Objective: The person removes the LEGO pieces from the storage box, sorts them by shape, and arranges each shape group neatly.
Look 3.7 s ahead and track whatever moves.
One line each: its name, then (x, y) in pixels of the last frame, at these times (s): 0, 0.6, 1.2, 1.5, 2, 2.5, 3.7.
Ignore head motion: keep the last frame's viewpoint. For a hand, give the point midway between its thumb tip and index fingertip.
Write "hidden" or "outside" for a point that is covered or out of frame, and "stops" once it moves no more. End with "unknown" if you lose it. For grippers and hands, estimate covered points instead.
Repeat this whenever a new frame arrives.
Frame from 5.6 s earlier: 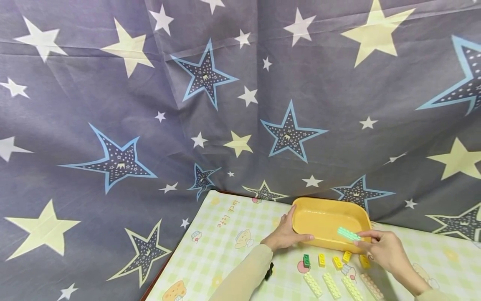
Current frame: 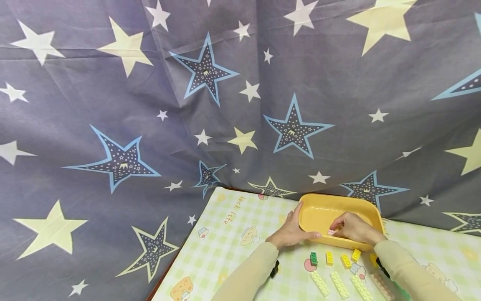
long light pink LEGO brick: (333, 232) (333, 233) (334, 229) (337, 227) (342, 225) (349, 227) (377, 246)
right hand: (324, 232) (331, 233) (330, 230) (332, 229) (337, 229) (346, 230) (371, 247)

